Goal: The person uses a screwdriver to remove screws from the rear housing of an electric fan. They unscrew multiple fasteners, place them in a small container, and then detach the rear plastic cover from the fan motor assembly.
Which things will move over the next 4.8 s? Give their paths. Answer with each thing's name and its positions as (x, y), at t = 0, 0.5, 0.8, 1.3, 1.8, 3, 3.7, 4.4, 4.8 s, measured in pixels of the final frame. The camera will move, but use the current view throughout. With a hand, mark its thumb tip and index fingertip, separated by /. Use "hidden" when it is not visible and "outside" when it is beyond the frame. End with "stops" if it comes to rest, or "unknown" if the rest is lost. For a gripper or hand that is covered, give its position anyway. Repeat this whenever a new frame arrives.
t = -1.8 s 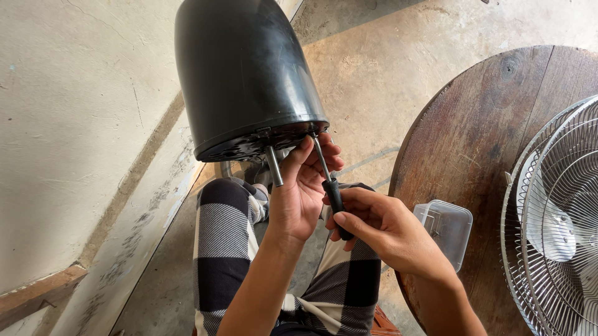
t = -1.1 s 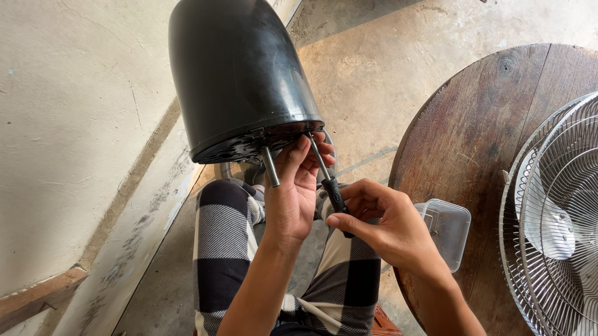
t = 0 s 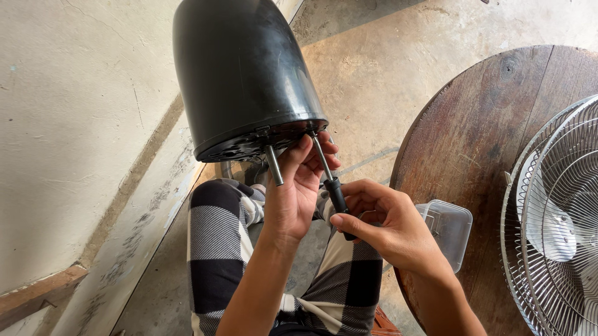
right hand: (334, 219)/(336, 201) (325, 223)/(329, 193) (335, 220)/(327, 193) (330, 225)/(329, 198) (324, 224)/(331, 200) (325, 215)/(322, 198) (339, 199)/(329, 182) (336, 205)/(344, 180) (337, 203)/(339, 182)

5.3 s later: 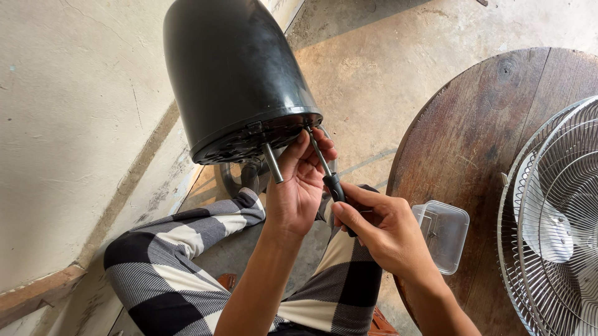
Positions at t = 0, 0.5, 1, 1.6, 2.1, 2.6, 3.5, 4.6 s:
black-handled screwdriver: (332, 180) (332, 181) (333, 180) (334, 181) (334, 183) (334, 189) (334, 200) (340, 199)
small metal screw: (307, 128) (307, 128) (307, 128) (307, 128) (307, 128) (309, 142) (308, 152) (309, 156)
left hand: (300, 138)/(312, 133) (305, 138)/(316, 134) (301, 137)/(317, 136) (307, 138)/(318, 134) (304, 139)/(315, 133) (302, 148)/(317, 144) (301, 152)/(315, 151) (299, 159)/(314, 156)
right hand: (337, 206)/(333, 183) (333, 210)/(334, 184) (329, 212)/(337, 186) (328, 210)/(340, 186) (336, 205)/(332, 190) (335, 212)/(334, 194) (335, 221)/(334, 207) (341, 221)/(339, 203)

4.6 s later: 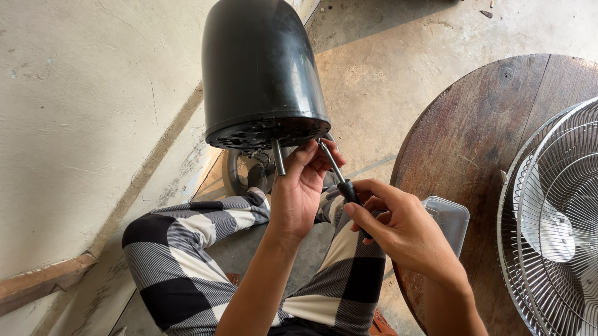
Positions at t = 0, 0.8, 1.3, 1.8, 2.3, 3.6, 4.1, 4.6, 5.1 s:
black-handled screwdriver: (346, 188) (358, 183) (354, 199) (352, 213) (353, 222) (472, 224) (494, 217) (490, 213) (450, 222)
small metal screw: (319, 141) (339, 204) (339, 226) (339, 251) (346, 265) (435, 245) hidden hidden hidden
left hand: (308, 147)/(323, 144) (327, 207)/(338, 215) (336, 234)/(340, 240) (340, 263)/(323, 248) (345, 277)/(337, 269) (429, 249)/(428, 236) (457, 244)/(456, 232) (464, 243)/(461, 232) (396, 228)/(396, 223)
right hand: (347, 207)/(344, 192) (350, 199)/(339, 194) (342, 218)/(337, 216) (347, 238)/(337, 234) (350, 249)/(343, 247) (458, 240)/(465, 222) (487, 229)/(498, 218) (486, 227)/(495, 218) (442, 238)/(456, 221)

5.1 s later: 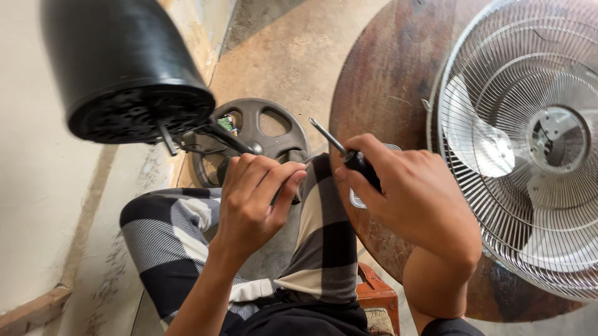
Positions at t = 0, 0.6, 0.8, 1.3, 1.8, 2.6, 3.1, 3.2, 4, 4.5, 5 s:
black-handled screwdriver: (349, 157) (250, 177) (242, 177) (236, 188) (216, 180) (216, 179) (221, 180) (223, 179) (219, 177) (215, 179) (208, 184)
black fan motor housing: (126, 65) (126, 65) (140, 67) (137, 71) (166, 70) (181, 78) (176, 82) (174, 82) (158, 83) stops
left hand: (301, 175)/(298, 169) (77, 134)/(68, 114) (83, 130)/(69, 95) (112, 141)/(86, 109) (137, 149)/(155, 140) (178, 149)/(191, 146) (179, 150)/(193, 150) (179, 151)/(193, 153) (176, 153)/(191, 154) (200, 165)/(200, 160) (180, 164)/(189, 160)
right hand: (344, 173)/(356, 154) (243, 193)/(252, 166) (234, 193)/(243, 167) (228, 203)/(233, 181) (214, 191)/(212, 169) (217, 190)/(217, 170) (221, 188)/(219, 169) (223, 186)/(222, 169) (221, 183)/(218, 169) (214, 188)/(216, 168) (217, 200)/(206, 199)

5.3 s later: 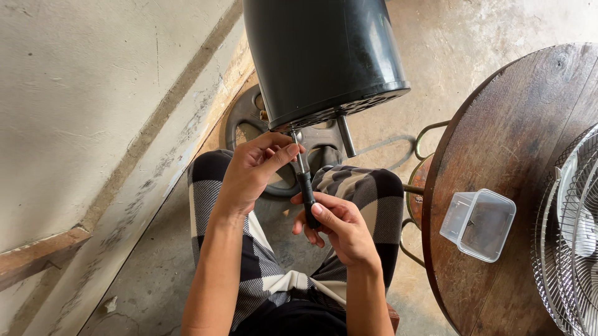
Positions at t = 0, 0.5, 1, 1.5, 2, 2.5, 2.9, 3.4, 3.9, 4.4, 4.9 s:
left hand: (295, 151)/(301, 148) (306, 185)/(304, 173) (301, 182)/(304, 172) (304, 184)/(303, 177) (301, 181)/(305, 174) (304, 185)/(303, 178) (301, 184)/(304, 177) (302, 186)/(301, 176) (299, 184)/(301, 177) (301, 185)/(301, 176) (298, 181)/(304, 173)
right hand: (316, 204)/(295, 199) (307, 209)/(296, 199) (311, 213)/(291, 211) (307, 218)/(296, 212) (312, 216)/(293, 216) (309, 216)/(296, 215) (311, 213)/(295, 214) (309, 215)/(300, 216) (311, 213)/(293, 214) (308, 220)/(303, 215) (313, 211)/(296, 211)

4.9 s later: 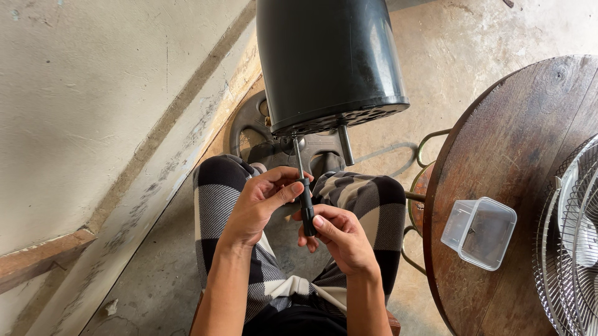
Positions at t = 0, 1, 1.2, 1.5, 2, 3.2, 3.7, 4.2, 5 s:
right hand: (316, 216)/(298, 216) (313, 221)/(306, 216) (318, 217)/(298, 216) (313, 221)/(300, 219) (311, 225)/(306, 220) (314, 222)/(306, 219) (317, 216)/(297, 218) (314, 220)/(305, 219) (317, 203)/(297, 198)

